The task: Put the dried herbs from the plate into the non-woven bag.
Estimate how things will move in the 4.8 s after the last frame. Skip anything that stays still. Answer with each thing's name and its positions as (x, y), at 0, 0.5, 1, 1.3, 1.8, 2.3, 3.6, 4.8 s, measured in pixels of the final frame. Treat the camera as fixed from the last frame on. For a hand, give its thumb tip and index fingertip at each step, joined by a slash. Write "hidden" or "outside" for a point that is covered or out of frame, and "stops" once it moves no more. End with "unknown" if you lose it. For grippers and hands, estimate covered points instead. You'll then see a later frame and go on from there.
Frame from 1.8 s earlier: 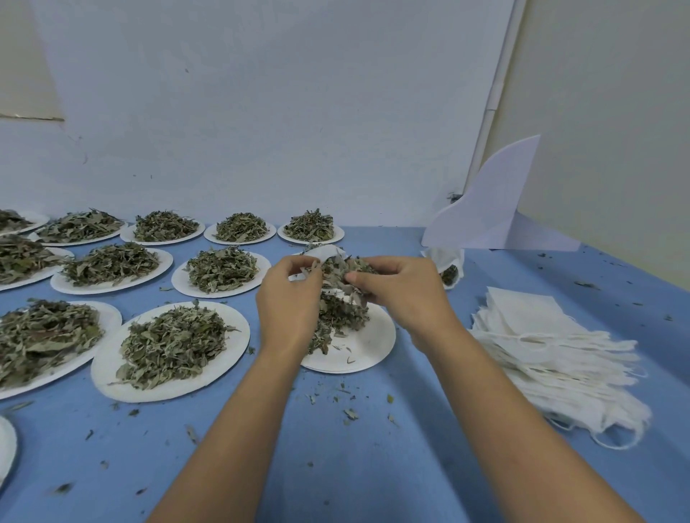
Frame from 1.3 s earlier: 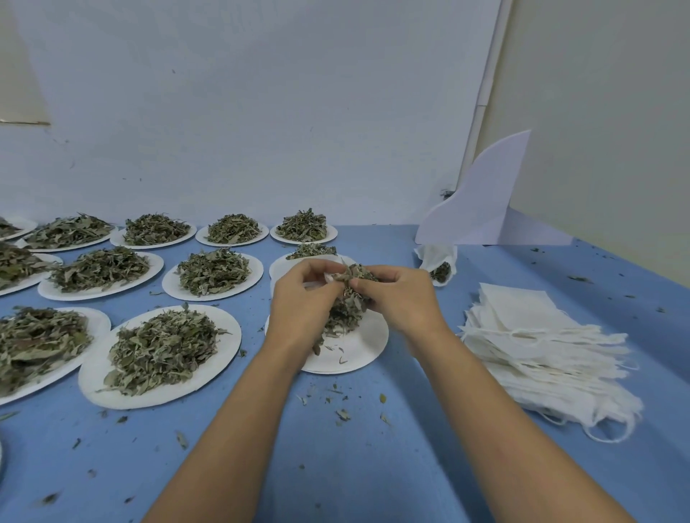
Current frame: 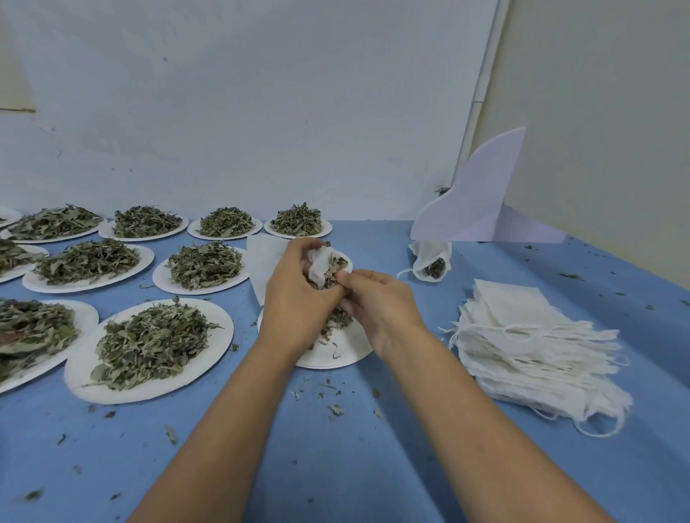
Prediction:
white non-woven drawstring bag: (282, 259) (298, 253) (297, 251) (289, 253) (314, 248) (317, 247) (323, 255) (281, 243)
bunch of dried herbs: (335, 274) (327, 261) (327, 268) (315, 265) (326, 261) (320, 251) (308, 320) (308, 320)
left hand: (345, 275)/(328, 239) (343, 268)/(325, 237) (344, 269)/(325, 251) (325, 263)/(307, 248) (334, 261)/(319, 246) (328, 247)/(318, 235) (323, 269)/(326, 248) (262, 236)/(268, 224)
right hand: (334, 277)/(342, 272) (337, 261)/(338, 257) (347, 269)/(338, 259) (350, 264)/(360, 253) (350, 261)/(343, 258) (345, 257)/(338, 257) (337, 256)/(337, 257) (304, 291)/(326, 254)

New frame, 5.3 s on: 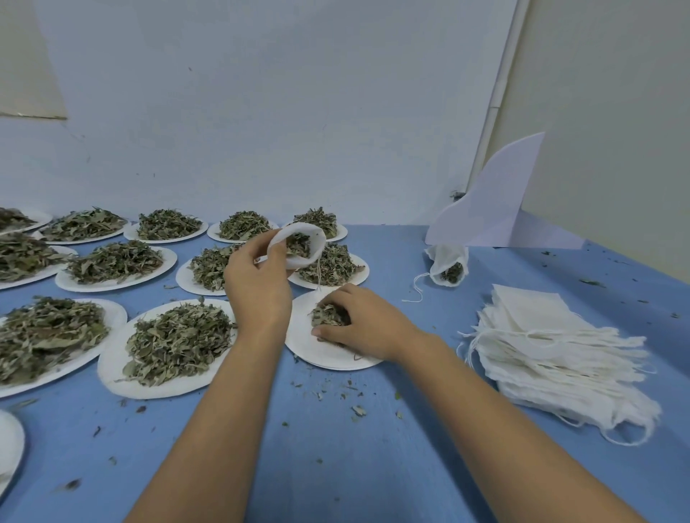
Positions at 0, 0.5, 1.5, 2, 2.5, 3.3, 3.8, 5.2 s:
white non-woven drawstring bag: (299, 244) (293, 242) (316, 257) (308, 264) (308, 265) (292, 272) (315, 269) (343, 274)
bunch of dried herbs: (329, 316) (334, 318) (349, 275) (361, 297) (365, 316) (351, 302) (355, 304) (359, 292)
left hand: (275, 237)/(283, 227) (272, 237)/(272, 224) (306, 254)/(314, 249) (344, 274)/(351, 265) (361, 297)/(360, 274) (350, 294)/(341, 273) (355, 297)/(330, 288) (346, 309)/(337, 275)
right hand: (310, 329)/(319, 303) (319, 315)/(324, 294) (347, 264)/(345, 252) (355, 279)/(351, 270) (350, 289)/(336, 282) (365, 268)/(364, 265) (366, 285)/(355, 272) (371, 270)/(363, 274)

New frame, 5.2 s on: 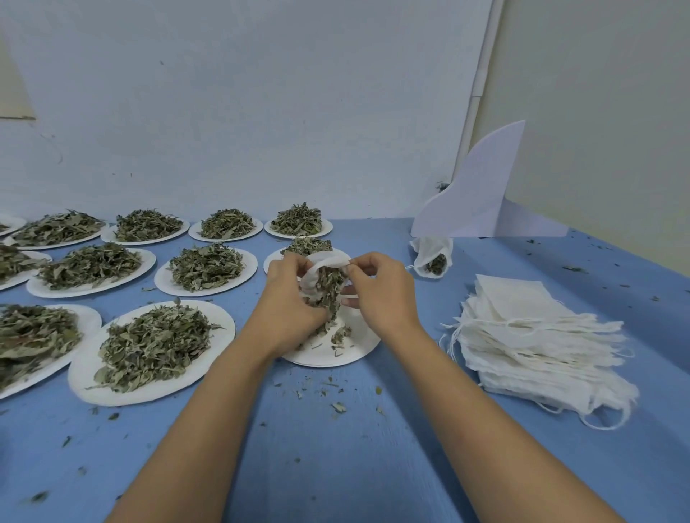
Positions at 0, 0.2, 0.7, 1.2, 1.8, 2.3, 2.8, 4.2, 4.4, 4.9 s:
white non-woven drawstring bag: (322, 270) (321, 272) (325, 258) (320, 271) (302, 269) (276, 247) (262, 242) (307, 265) (327, 271) (299, 279)
bunch of dried herbs: (329, 288) (323, 287) (319, 326) (319, 326) (319, 326) (308, 321) (329, 308) (321, 278) (344, 292) hidden
left hand: (327, 305)/(316, 271) (329, 287)/(309, 272) (286, 276)/(282, 284) (330, 294)/(314, 266) (295, 273)/(280, 283) (276, 241)/(251, 261) (263, 235)/(241, 254) (312, 273)/(300, 266) (340, 291)/(335, 279) (329, 289)/(321, 285)
right hand: (351, 264)/(344, 268) (346, 267)/(341, 272) (319, 283)/(318, 292) (344, 267)/(336, 270) (318, 281)/(312, 282) (291, 325)/(301, 303) (312, 302)/(328, 277) (327, 278)/(328, 268) (339, 281)/(331, 275) (326, 274)/(317, 288)

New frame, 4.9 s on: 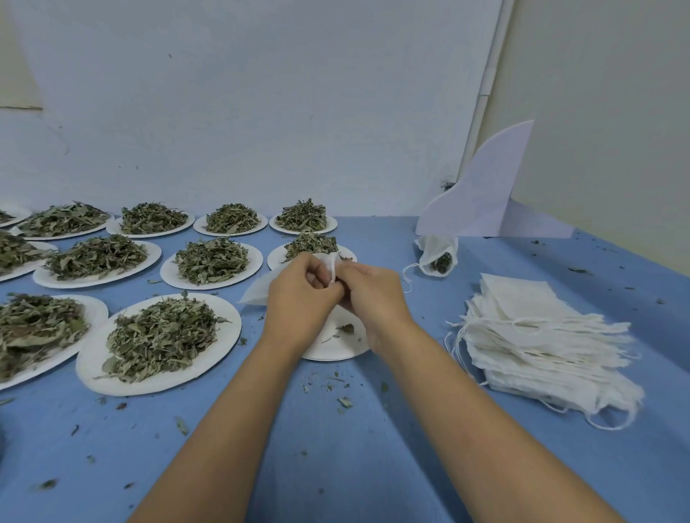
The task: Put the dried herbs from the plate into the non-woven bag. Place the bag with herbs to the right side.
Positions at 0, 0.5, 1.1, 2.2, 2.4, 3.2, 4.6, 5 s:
white non-woven drawstring bag: (307, 274) (307, 262) (300, 251) (326, 266) (336, 268) (332, 266) (328, 263) (342, 265)
left hand: (336, 285)/(329, 281) (305, 265)/(294, 266) (297, 254)/(283, 257) (339, 279)/(329, 265) (352, 292)/(342, 270) (320, 281)/(324, 264) (334, 266)/(304, 278) (315, 270)/(308, 270)
right hand: (334, 270)/(324, 284) (339, 285)/(334, 291) (316, 310)/(305, 295) (339, 269)/(332, 261) (349, 275)/(346, 265) (329, 269)/(330, 239) (341, 261)/(341, 251) (367, 262)/(367, 254)

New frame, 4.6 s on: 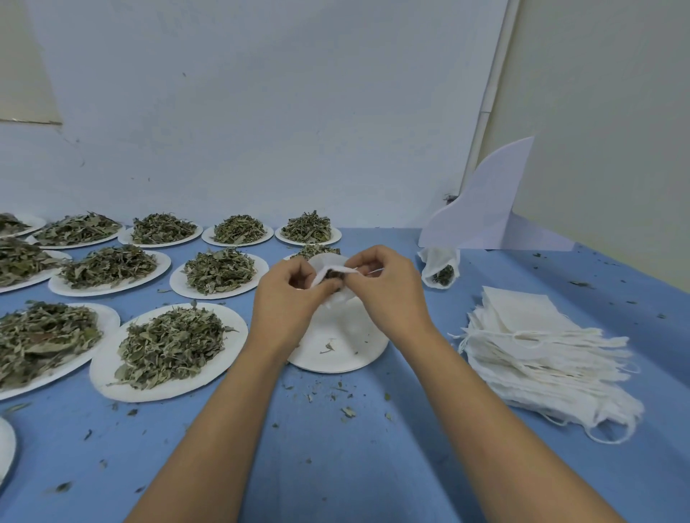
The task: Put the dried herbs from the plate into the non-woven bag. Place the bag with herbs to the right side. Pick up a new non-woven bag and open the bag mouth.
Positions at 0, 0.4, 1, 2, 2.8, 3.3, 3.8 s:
white non-woven drawstring bag: (332, 275) (346, 277) (386, 237) (415, 248) stops
white non-woven drawstring bag: (521, 310) (521, 310) (521, 310) (521, 310) (563, 328) (372, 253) (323, 259)
left hand: (338, 278)/(310, 290) (320, 282)/(313, 282) (366, 248)/(374, 220) (403, 270)/(414, 251) (400, 290)/(426, 280) (347, 258)/(359, 256) (302, 243)/(309, 255)
right hand: (345, 274)/(345, 264) (370, 275)/(370, 267) (409, 253)/(391, 218) (450, 251)/(457, 248) (500, 265)/(492, 271) (413, 244)/(396, 246) (377, 301)/(393, 316)

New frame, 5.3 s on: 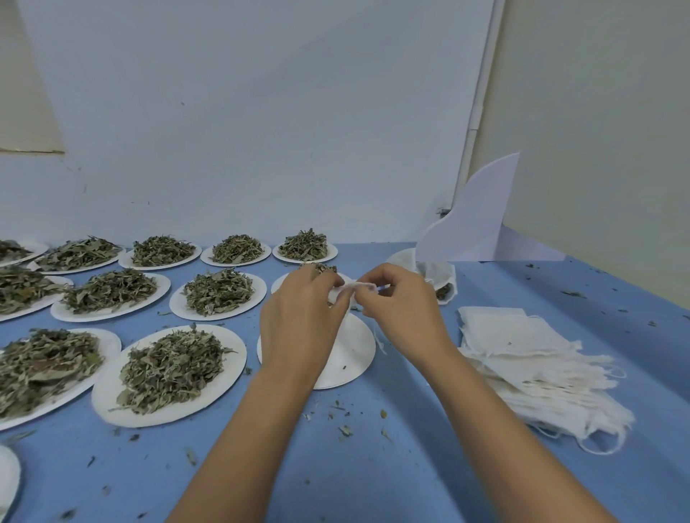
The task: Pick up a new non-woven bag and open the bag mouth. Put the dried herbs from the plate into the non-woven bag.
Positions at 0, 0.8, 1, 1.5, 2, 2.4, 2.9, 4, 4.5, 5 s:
white non-woven drawstring bag: (347, 290) (356, 288) (347, 285) (360, 292) (346, 303) (330, 297) (264, 248) (277, 246) (299, 286) (286, 284)
paper plate of dried herbs: (307, 278) (307, 278) (307, 278) (307, 278) (307, 278) (307, 278) (307, 278) (316, 273) (327, 328) (323, 332)
left hand: (347, 280)/(339, 279) (346, 283)/(347, 281) (328, 282)/(335, 276) (346, 297)/(337, 290) (333, 305)/(327, 295) (317, 318)/(324, 292) (253, 264)/(247, 244) (261, 253)/(268, 249) (269, 303)/(275, 298) (264, 302)/(268, 293)
right hand: (357, 288)/(353, 289) (366, 285)/(369, 284) (364, 286)/(368, 285) (352, 298)/(362, 300) (350, 305)/(353, 282) (353, 313)/(343, 286) (364, 280)/(359, 288) (358, 274)/(362, 271) (378, 315)/(391, 323) (371, 315)/(366, 318)

